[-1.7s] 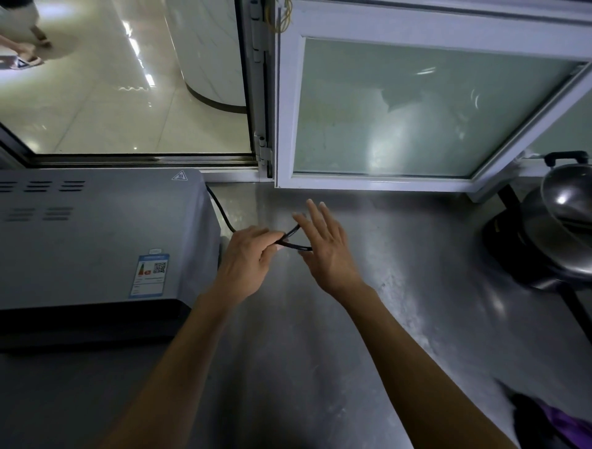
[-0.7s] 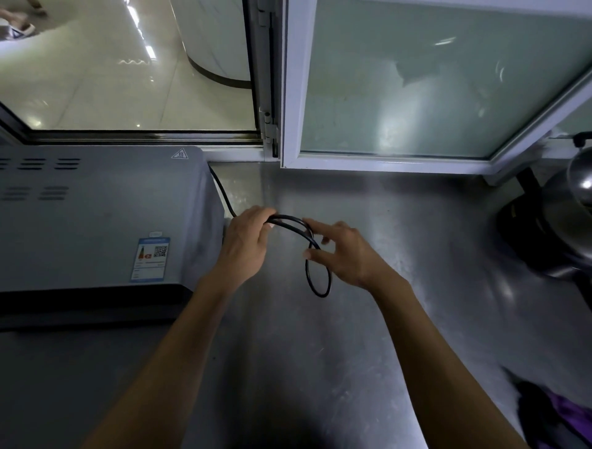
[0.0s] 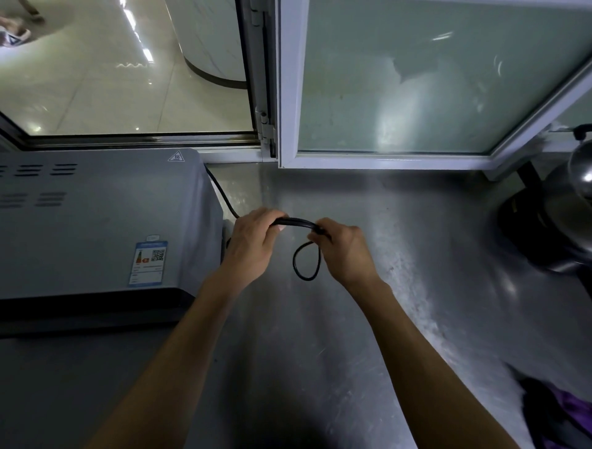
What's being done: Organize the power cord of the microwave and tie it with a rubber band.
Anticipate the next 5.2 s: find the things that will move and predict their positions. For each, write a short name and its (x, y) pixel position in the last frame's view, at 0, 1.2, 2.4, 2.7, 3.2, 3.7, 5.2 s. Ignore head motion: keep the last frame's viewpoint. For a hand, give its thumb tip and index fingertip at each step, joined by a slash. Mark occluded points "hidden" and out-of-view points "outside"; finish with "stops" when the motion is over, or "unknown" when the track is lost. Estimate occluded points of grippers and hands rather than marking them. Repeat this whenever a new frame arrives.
black power cord: (296, 223) (282, 196) (285, 203) (288, 200) (268, 176) (253, 143) (230, 112)
left hand: (278, 223)/(284, 219) (288, 219)/(275, 207) (283, 215)/(275, 208) (280, 213)/(275, 213) (267, 189)/(260, 202) (254, 159)/(253, 174) (236, 127)/(242, 144)
right hand: (312, 234)/(316, 235) (299, 196)/(289, 192) (309, 180)/(308, 183) (317, 177)/(316, 179) (297, 154)/(296, 136) (288, 124)/(284, 103) outside

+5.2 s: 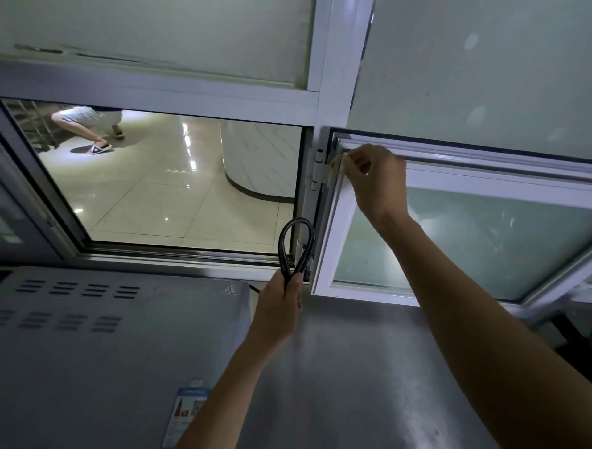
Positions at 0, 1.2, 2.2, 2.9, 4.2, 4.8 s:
black power cord: (293, 262) (310, 323) (307, 326) (308, 331) (324, 344) (313, 324)
yellow rubber band: (338, 163) (371, 323) (374, 315) (361, 323) (333, 335) (317, 326)
left hand: (296, 275)/(299, 291) (309, 333)/(303, 344) (304, 340)/(298, 353) (306, 344)/(299, 356) (317, 348)/(312, 355) (309, 334)/(303, 345)
right hand: (348, 159)/(346, 166) (360, 324)/(368, 331) (380, 330)/(378, 305) (358, 333)/(373, 307) (331, 333)/(339, 332) (333, 347)/(328, 359)

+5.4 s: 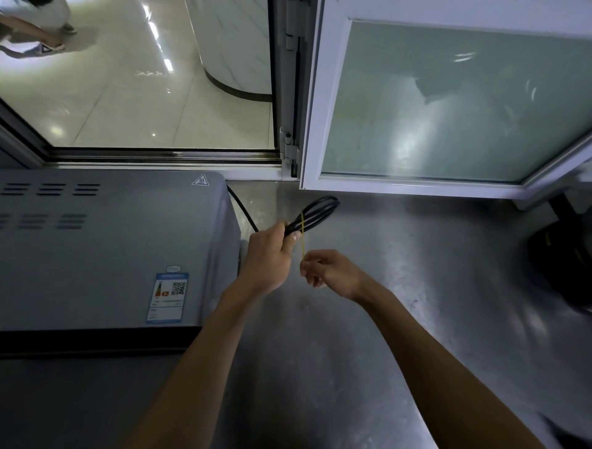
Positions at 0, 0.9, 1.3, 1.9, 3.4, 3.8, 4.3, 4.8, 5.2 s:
black power cord: (302, 221) (303, 223) (309, 226) (309, 222) (314, 259) (313, 248) (307, 237) (306, 234) (310, 243)
yellow rubber band: (302, 233) (306, 246) (316, 237) (327, 242) (315, 265) (318, 249) (308, 237) (309, 234) (311, 244)
left hand: (294, 231)/(286, 243) (291, 228)/(288, 236) (290, 236)/(289, 240) (299, 227)/(293, 237) (300, 258)/(296, 262) (297, 253)/(295, 256) (294, 244)/(287, 257) (295, 243)/(291, 253) (295, 250)/(293, 255)
right hand: (305, 264)/(304, 277) (322, 275)/(306, 281) (318, 254)/(311, 232) (340, 235)/(353, 222) (332, 251)/(331, 253) (337, 226)/(328, 240) (342, 227)/(326, 224) (343, 221)/(332, 220) (346, 232)/(342, 236)

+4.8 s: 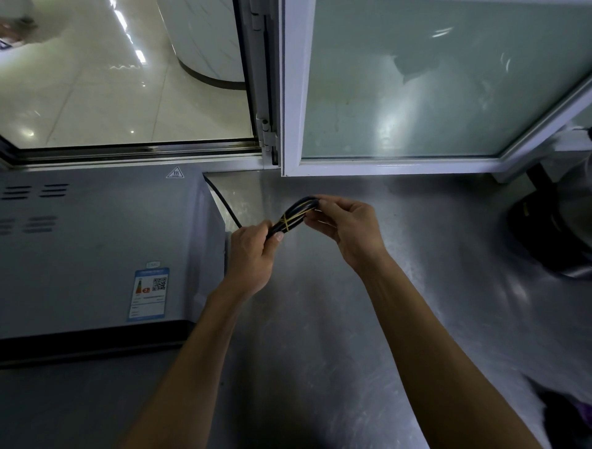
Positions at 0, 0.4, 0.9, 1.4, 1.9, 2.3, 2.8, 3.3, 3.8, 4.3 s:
black power cord: (288, 220) (292, 229) (291, 226) (289, 213) (283, 216) (285, 215) (291, 235) (284, 245) (274, 241) (258, 232)
yellow rubber band: (290, 219) (293, 229) (294, 226) (288, 217) (281, 220) (281, 219) (286, 234) (281, 244) (274, 242) hidden
left hand: (278, 229)/(274, 240) (278, 236)/(277, 242) (277, 235)/(276, 243) (281, 223)/(277, 236) (279, 225)/(277, 237) (277, 225)/(273, 235) (278, 240)/(281, 231) (276, 249)/(275, 236) (261, 244)/(267, 230) (261, 239)/(259, 230)
right hand: (323, 204)/(313, 204) (327, 215)/(323, 219) (321, 210)/(315, 218) (301, 225)/(299, 231) (290, 226)/(286, 234) (309, 213)/(308, 198) (314, 241)/(311, 225) (306, 258)/(304, 243) (293, 267)/(292, 256) (279, 260)/(278, 241)

